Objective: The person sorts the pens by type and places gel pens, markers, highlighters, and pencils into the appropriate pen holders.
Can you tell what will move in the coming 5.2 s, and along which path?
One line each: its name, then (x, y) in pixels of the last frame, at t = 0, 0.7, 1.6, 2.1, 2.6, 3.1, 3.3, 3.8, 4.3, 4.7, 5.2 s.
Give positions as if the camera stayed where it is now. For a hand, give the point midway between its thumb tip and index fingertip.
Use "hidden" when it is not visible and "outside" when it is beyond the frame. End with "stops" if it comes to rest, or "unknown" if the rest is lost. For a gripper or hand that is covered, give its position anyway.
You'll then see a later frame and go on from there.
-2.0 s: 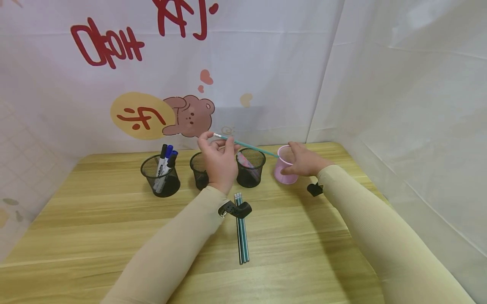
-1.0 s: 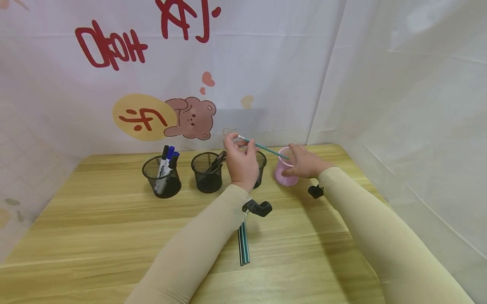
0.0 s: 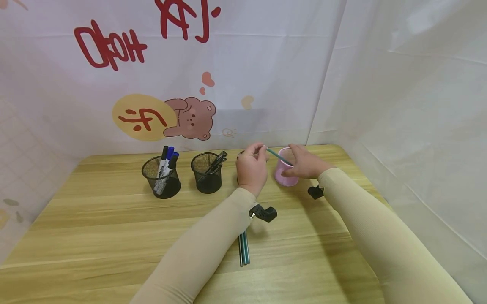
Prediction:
black pencil: (240, 241) (240, 241) (240, 241) (240, 241) (237, 232) (235, 231) (234, 231) (230, 232) (230, 231) (228, 230) (228, 228)
left hand: (266, 145) (269, 151) (243, 190) (239, 204) (239, 205) (238, 206) (237, 207) (233, 216) (233, 211) (233, 209) (235, 207)

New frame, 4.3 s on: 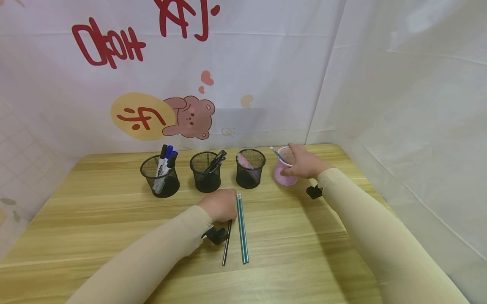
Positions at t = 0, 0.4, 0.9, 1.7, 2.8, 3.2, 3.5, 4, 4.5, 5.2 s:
black pencil: (229, 231) (228, 230) (226, 227) (228, 216) (238, 177) (234, 162) (234, 157) (240, 148) (251, 149) (263, 151)
left hand: (232, 210) (233, 209) (234, 206) (236, 191) (225, 154) (217, 145) (216, 142) (221, 138) (230, 138) (240, 139)

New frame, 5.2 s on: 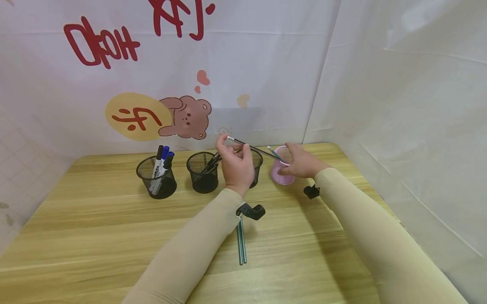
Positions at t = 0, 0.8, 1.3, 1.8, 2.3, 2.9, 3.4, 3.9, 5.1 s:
black pencil: (260, 150) (267, 152) (273, 154) (279, 158) stops
left hand: (237, 138) (246, 140) (252, 141) (261, 148) (267, 160) (261, 183) (243, 197) (236, 207) (233, 215)

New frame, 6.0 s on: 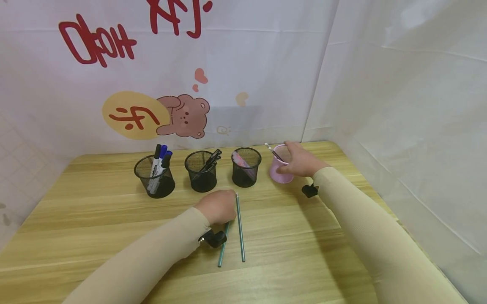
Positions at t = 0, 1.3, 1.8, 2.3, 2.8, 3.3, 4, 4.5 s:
teal pencil: (227, 231) (233, 212) (238, 199) (240, 187) (240, 172) (239, 161) (240, 154) (254, 150)
left hand: (230, 212) (233, 183) (234, 172) (230, 161) (225, 151) (222, 145) (221, 141) (231, 139)

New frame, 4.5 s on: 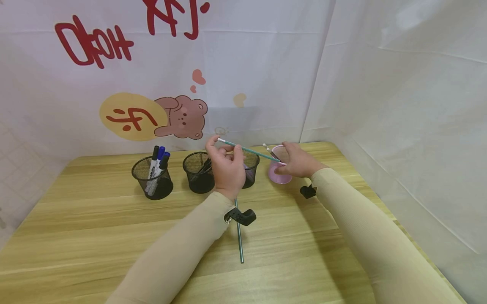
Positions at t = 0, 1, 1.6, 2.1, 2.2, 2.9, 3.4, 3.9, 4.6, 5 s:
teal pencil: (252, 151) (265, 153) (272, 155) stops
left hand: (229, 140) (243, 139) (254, 142) (258, 143) (259, 144) (268, 163) (253, 186) (241, 202) stops

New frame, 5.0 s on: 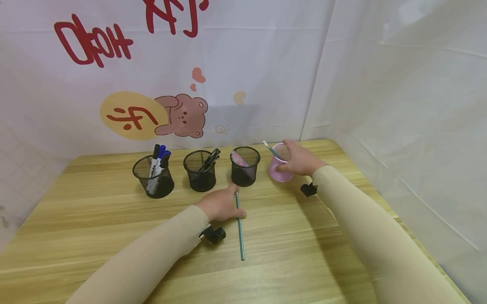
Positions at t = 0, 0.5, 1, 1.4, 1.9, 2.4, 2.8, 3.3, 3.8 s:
teal pencil: (240, 225) (234, 227) (232, 228) (232, 228) (231, 225) (236, 220) (241, 213) (246, 202) (247, 190)
left hand: (243, 203) (240, 203) (237, 209) (235, 210) (236, 203) (241, 195) (245, 187) (246, 176) (244, 165)

